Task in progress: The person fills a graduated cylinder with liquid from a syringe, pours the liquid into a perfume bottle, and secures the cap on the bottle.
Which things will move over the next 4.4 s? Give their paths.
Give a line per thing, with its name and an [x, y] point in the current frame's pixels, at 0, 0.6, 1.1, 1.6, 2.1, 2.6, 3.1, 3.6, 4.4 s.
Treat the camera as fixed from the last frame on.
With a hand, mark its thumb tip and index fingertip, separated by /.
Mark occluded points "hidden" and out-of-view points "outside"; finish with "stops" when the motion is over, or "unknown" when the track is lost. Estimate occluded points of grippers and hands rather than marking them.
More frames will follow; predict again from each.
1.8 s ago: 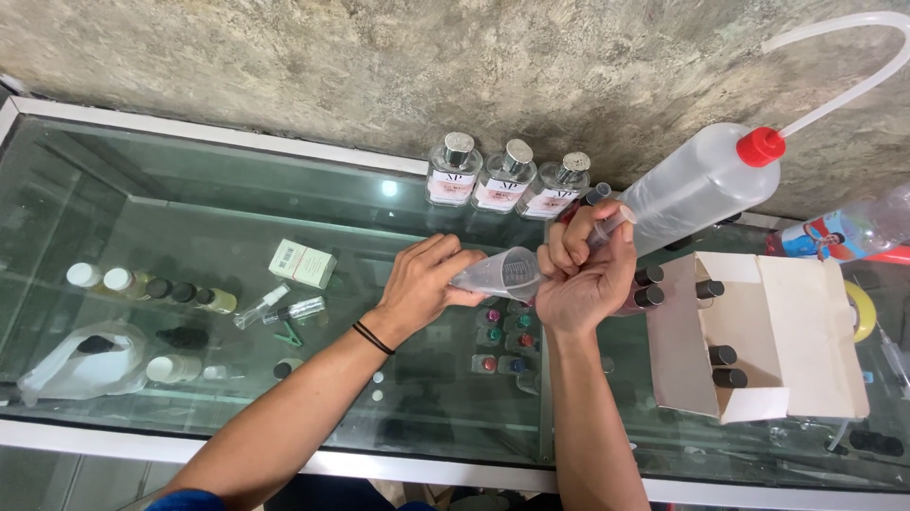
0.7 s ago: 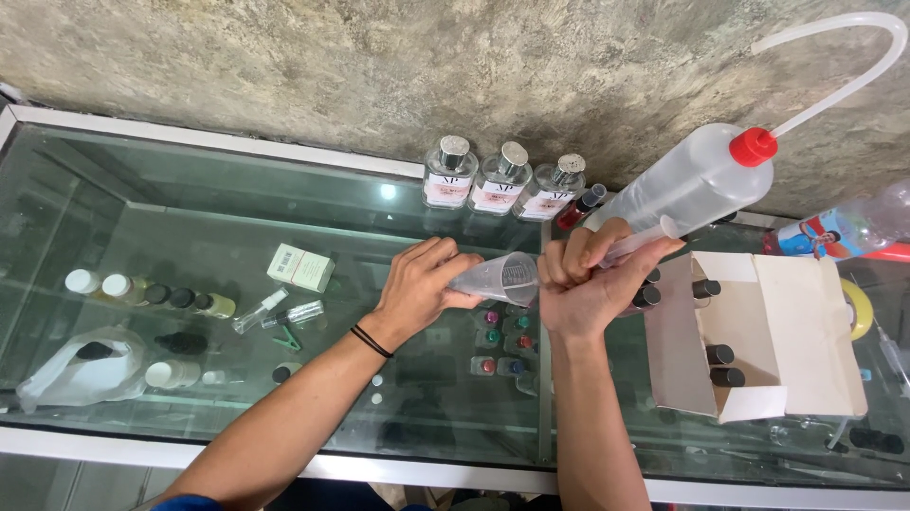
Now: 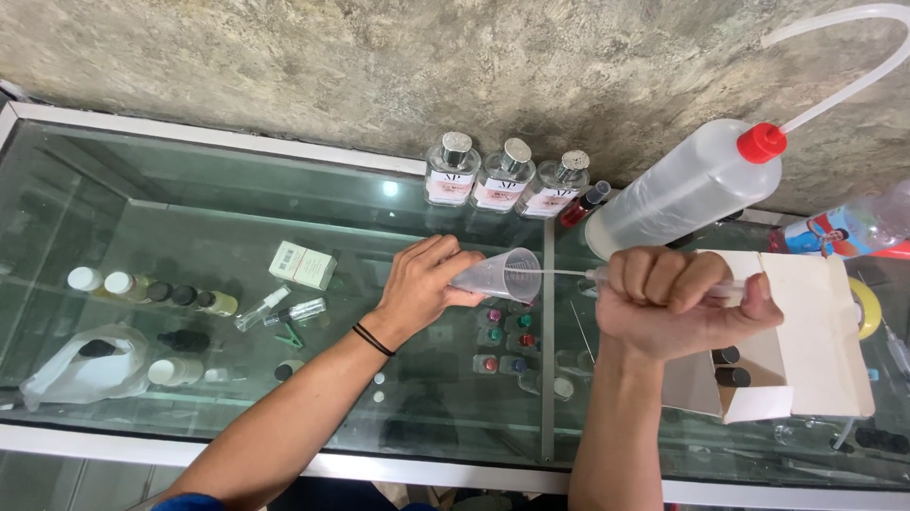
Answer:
clear plastic graduated cylinder: [492, 275] [494, 272] [492, 273] [495, 274] [486, 260] [475, 248] [462, 246] [448, 235] [378, 168]
plastic syringe with long flexible tube: [657, 281] [598, 239] [600, 260] [604, 266] [646, 262] [665, 399] [637, 403] [627, 388] [627, 388]
left hand: [492, 296]/[477, 262] [496, 286]/[484, 261] [497, 295]/[477, 262] [494, 305]/[481, 263] [494, 285]/[473, 253] [500, 271]/[476, 250] [489, 271]/[465, 248] [466, 262]/[448, 241] [401, 203]/[375, 189]
right hand: [753, 282]/[678, 305] [623, 242]/[652, 179] [600, 250]/[598, 187] [623, 241]/[597, 223] [664, 246]/[663, 249] [661, 407]/[677, 412] [629, 405]/[652, 410] [498, 250]/[509, 267] [507, 254]/[517, 269]

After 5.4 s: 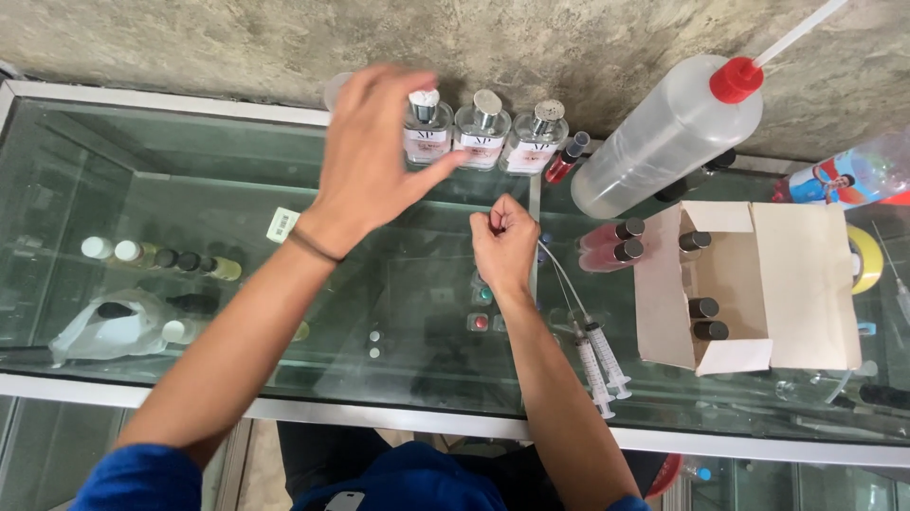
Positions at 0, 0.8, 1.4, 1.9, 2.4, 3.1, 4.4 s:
glass perfume bottle with pink label: [479, 141] [482, 141] [456, 126] [409, 253] [437, 261] [426, 234] [419, 247]
silver spray cap with dip tube: [486, 106] [486, 108] [421, 74] [429, 193] [443, 200] [420, 189] [420, 232]
left hand: [471, 154]/[432, 82] [477, 160]/[489, 82] [463, 145]/[410, 17] [399, 200]/[454, 217] [429, 212]/[472, 234] [446, 257]/[433, 191] [443, 277]/[448, 213]
right hand: [484, 220]/[502, 234] [485, 216]/[502, 233] [503, 207]/[511, 227] [497, 203]/[495, 221] stops

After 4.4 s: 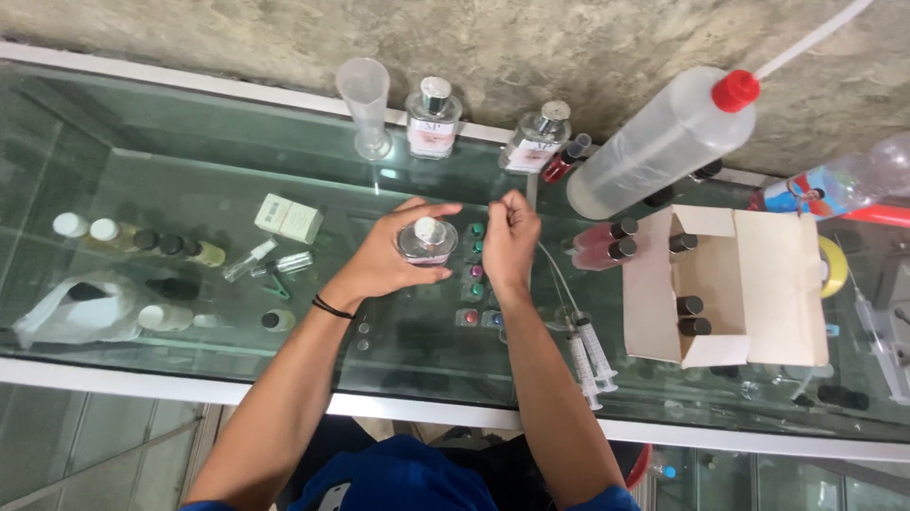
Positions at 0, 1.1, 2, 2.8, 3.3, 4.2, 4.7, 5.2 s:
plastic syringe with long flexible tube: [594, 351] [595, 343] [484, 281] [489, 244] [489, 216] [478, 216] [497, 221] [511, 224]
glass perfume bottle with pink label: [425, 246] [430, 239] [402, 232] stops
silver spray cap with dip tube: [427, 231] [433, 225] [397, 208] stops
left hand: [447, 277]/[455, 213] [458, 261]/[455, 215] [413, 303]/[393, 245] [483, 178]/[502, 208] [478, 142]/[494, 175] [474, 128]/[474, 156] [497, 139]/[507, 173] [514, 145]/[522, 185]
right hand: [497, 207]/[496, 223] [591, 347]/[606, 317] [489, 274]/[502, 269] [493, 299]/[489, 282] [481, 276]/[464, 265] [464, 353]/[469, 298] [478, 290]/[478, 281] [501, 289]/[497, 281]

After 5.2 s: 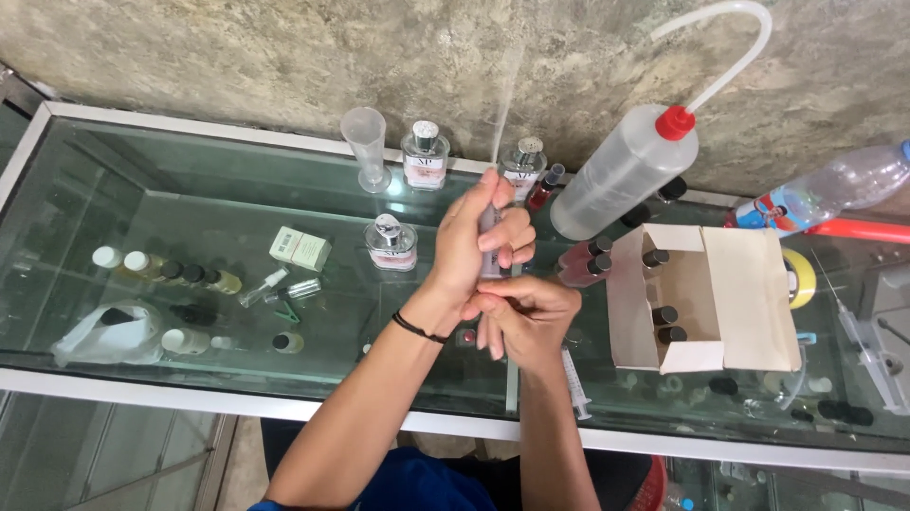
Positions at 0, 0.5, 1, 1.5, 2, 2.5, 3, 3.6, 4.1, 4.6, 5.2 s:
plastic syringe with long flexible tube: [489, 238] [477, 243] [467, 231] [463, 225] [475, 229] [484, 235] [481, 236] [473, 229] [479, 234] [483, 239] [455, 212]
left hand: [488, 170]/[497, 204] [466, 174]/[474, 197] [456, 157]/[461, 175] [472, 155]/[469, 165] [469, 161]/[482, 201] [484, 176]/[497, 204] [483, 184]/[481, 226] [475, 162]/[486, 208] [476, 175]/[487, 214] [470, 180]/[482, 208] [458, 146]/[458, 161]
right hand: [479, 293]/[475, 286] [486, 293]/[479, 300] [481, 302]/[473, 319] [440, 349]/[430, 342] [460, 297]/[448, 280] [472, 287]/[463, 277] [481, 285]/[472, 276] [463, 287]/[447, 271] [470, 299]/[456, 285] [472, 296]/[463, 289] [443, 338]/[446, 297]

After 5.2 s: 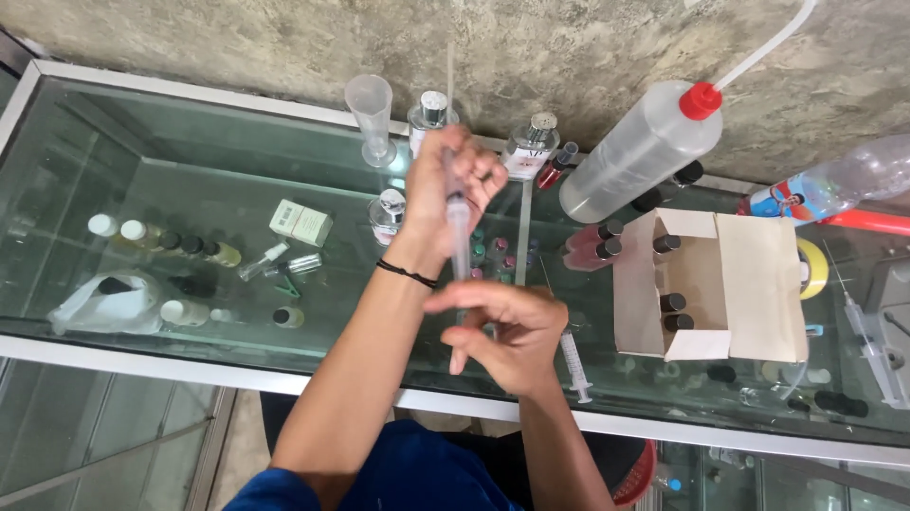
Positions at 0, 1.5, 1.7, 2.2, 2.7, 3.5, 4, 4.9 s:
plastic syringe with long flexible tube: [456, 202] [469, 236] [479, 246] [478, 236] [491, 222] [499, 235] [501, 239] [498, 322]
left hand: [460, 132]/[460, 148] [474, 169]/[478, 198] [475, 171]/[477, 206] [480, 147]/[501, 188] [491, 136]/[507, 175] [502, 155]/[497, 187] [505, 254]/[501, 213] [353, 295]/[328, 278]
right hand: [441, 332]/[446, 291] [463, 300]/[459, 285] [461, 310]/[463, 298] [468, 290]/[466, 280] [490, 270]/[486, 262] [500, 286]/[492, 280] [528, 285]/[554, 254] [490, 308]/[504, 288]

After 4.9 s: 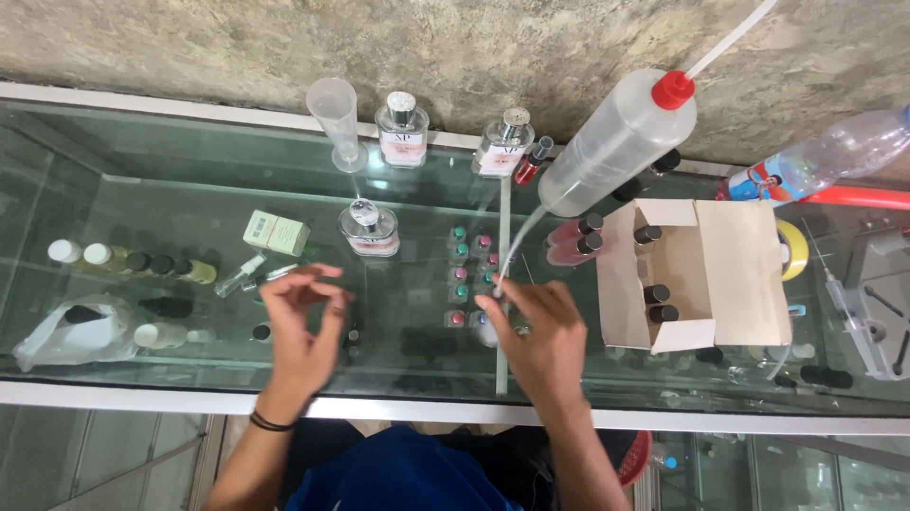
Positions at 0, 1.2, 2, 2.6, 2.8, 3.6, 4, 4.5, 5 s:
plastic syringe with long flexible tube: [491, 315] [548, 319] [548, 319] [548, 319] [548, 319] [548, 319] [548, 319] hidden hidden
glass perfume bottle with pink label: [371, 234] [395, 247] [384, 261] [386, 262] [383, 266] [389, 263] [390, 262] [404, 261] [404, 260]
silver spray cap with dip tube: [364, 213] [392, 232] [402, 242] [397, 247] [388, 253] [392, 252] [393, 250] [445, 238] [487, 248]
left hand: [339, 296]/[311, 280] [415, 265]/[389, 244] [405, 278]/[385, 266] [408, 285]/[385, 266] [422, 284]/[400, 265] [415, 275]/[402, 259] [424, 287]/[395, 262] stops
right hand: [481, 301]/[495, 279] [402, 262]/[440, 220] [398, 274]/[387, 256] [388, 274]/[401, 235] [405, 288]/[391, 250] [392, 284]/[401, 245] [380, 290]/[388, 219] [440, 251]/[425, 244] [486, 275]/[485, 242]

